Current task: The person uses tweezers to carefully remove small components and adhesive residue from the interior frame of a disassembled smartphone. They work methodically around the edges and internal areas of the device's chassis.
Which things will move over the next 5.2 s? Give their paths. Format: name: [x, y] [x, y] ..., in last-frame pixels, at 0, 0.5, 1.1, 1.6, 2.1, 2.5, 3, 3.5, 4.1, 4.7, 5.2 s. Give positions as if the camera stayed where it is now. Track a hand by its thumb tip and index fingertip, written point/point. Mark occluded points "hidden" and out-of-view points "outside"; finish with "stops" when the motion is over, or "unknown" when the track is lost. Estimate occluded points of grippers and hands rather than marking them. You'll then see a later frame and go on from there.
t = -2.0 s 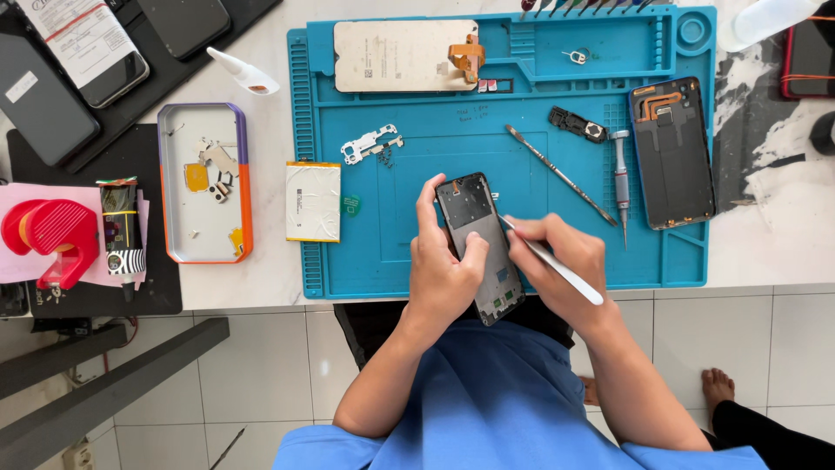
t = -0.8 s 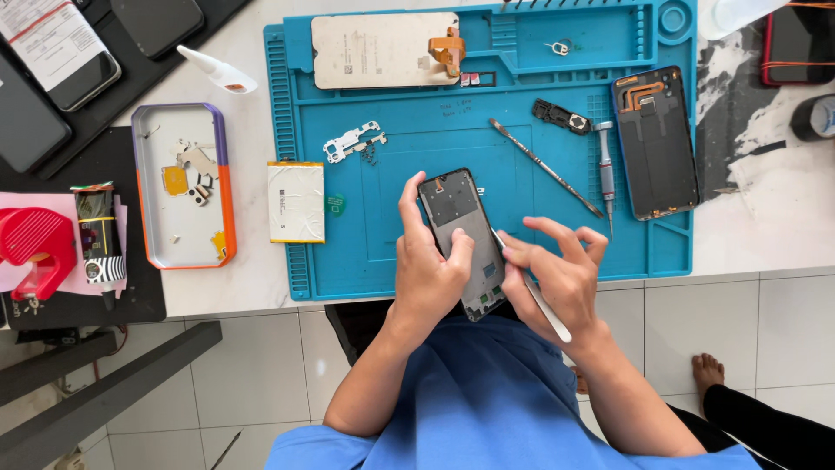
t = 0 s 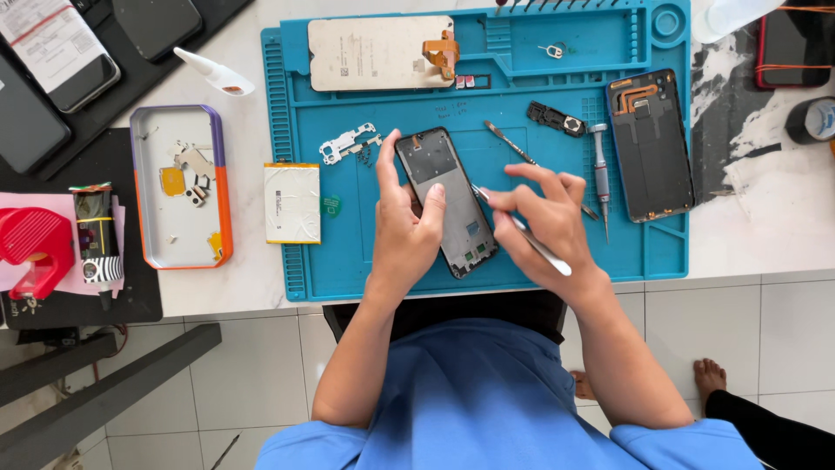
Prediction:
silver metal tweezers: [523, 231] [519, 247] [519, 260] [515, 265] [511, 259] [510, 262] [505, 249] [503, 225] [498, 220] [497, 213] [487, 206]
right hand: [499, 208]/[490, 207] [498, 223]/[489, 224] [503, 235]/[490, 237] [505, 241]/[490, 238] [500, 231]/[484, 233] [498, 235]/[482, 236] [492, 221]/[478, 224] [484, 204]/[478, 205] [480, 194]/[474, 199] [482, 188]/[474, 193] [471, 186]/[466, 187]

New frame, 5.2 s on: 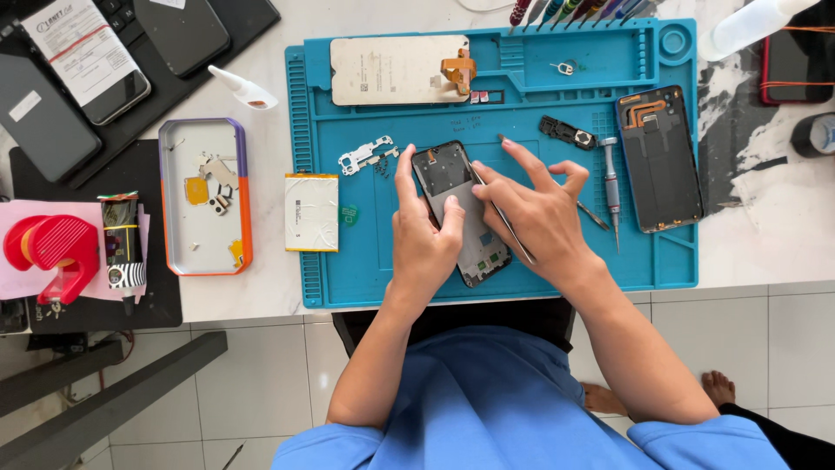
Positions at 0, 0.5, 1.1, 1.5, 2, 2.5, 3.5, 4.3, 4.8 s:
silver metal tweezers: [502, 215] [505, 211] [505, 213] [498, 197] [511, 211] [521, 218] [514, 221] [585, 220] [535, 257]
left hand: [449, 202]/[412, 145] [450, 202]/[413, 147] [452, 202]/[414, 147] [452, 199]/[415, 144] [450, 202]/[414, 148] [448, 201]/[414, 148] [451, 202]/[413, 148] [456, 213]/[408, 155] [442, 207]/[383, 160]
right hand: [487, 196]/[482, 196] [487, 192]/[482, 191] [488, 192]/[483, 193] [482, 181]/[476, 176] [489, 194]/[483, 191] [497, 202]/[488, 201] [496, 199]/[486, 201] [535, 219]/[536, 206] [519, 249]/[505, 231]

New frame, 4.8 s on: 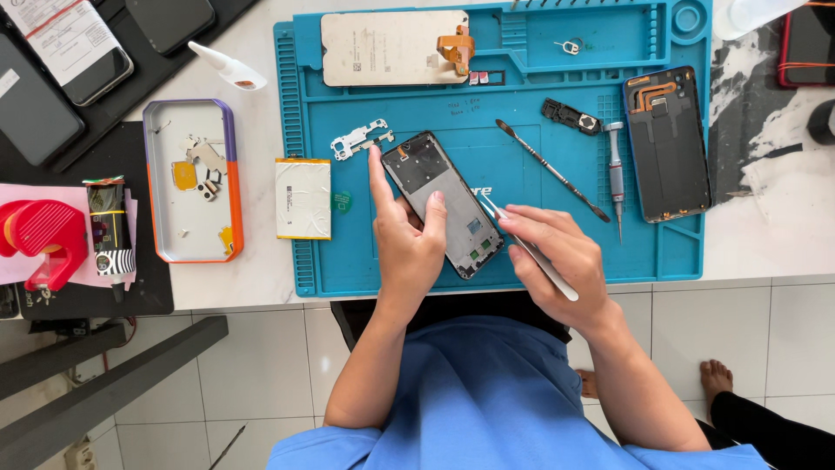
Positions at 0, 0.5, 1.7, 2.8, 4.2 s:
silver metal tweezers: [530, 249] [534, 253] [530, 257] [550, 278] [524, 275]
right hand: [513, 241]/[499, 223] [514, 246]/[504, 230] [514, 249]/[500, 233] [532, 271]/[521, 255] [520, 269]/[498, 259]

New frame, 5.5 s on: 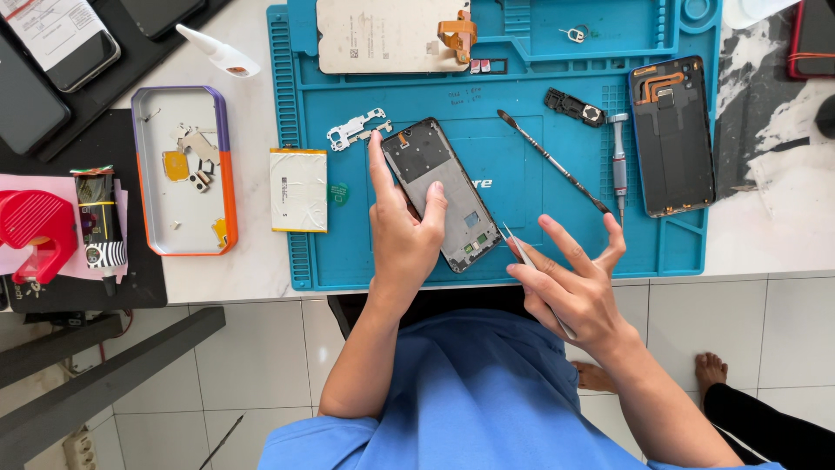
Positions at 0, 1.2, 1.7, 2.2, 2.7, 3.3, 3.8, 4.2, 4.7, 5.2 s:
grey and black smartphone chassis: [441, 195] [442, 194] [439, 195] [439, 195] [439, 193] [439, 196] [442, 196] [438, 194] [421, 180] [421, 181]
silver metal tweezers: [539, 283] [526, 265] [514, 244] [508, 232] [496, 205] [488, 195] [496, 199] [551, 189] [569, 208] [564, 217]
left hand: [430, 190]/[375, 134] [431, 187]/[378, 131] [430, 187]/[377, 131] [430, 187]/[376, 130] [433, 185]/[377, 127] [431, 186]/[375, 128] [435, 183]/[380, 123] [429, 185]/[372, 128] [416, 180]/[340, 146] [417, 182]/[342, 148]
right hand: [530, 279]/[509, 272] [520, 260]/[505, 259] [502, 232]/[490, 233] [498, 225]/[488, 227] [485, 200]/[476, 201] [478, 193]/[469, 192] [481, 197]/[470, 197] [504, 187]/[506, 177] [524, 213]/[529, 204] [521, 214]/[524, 207]

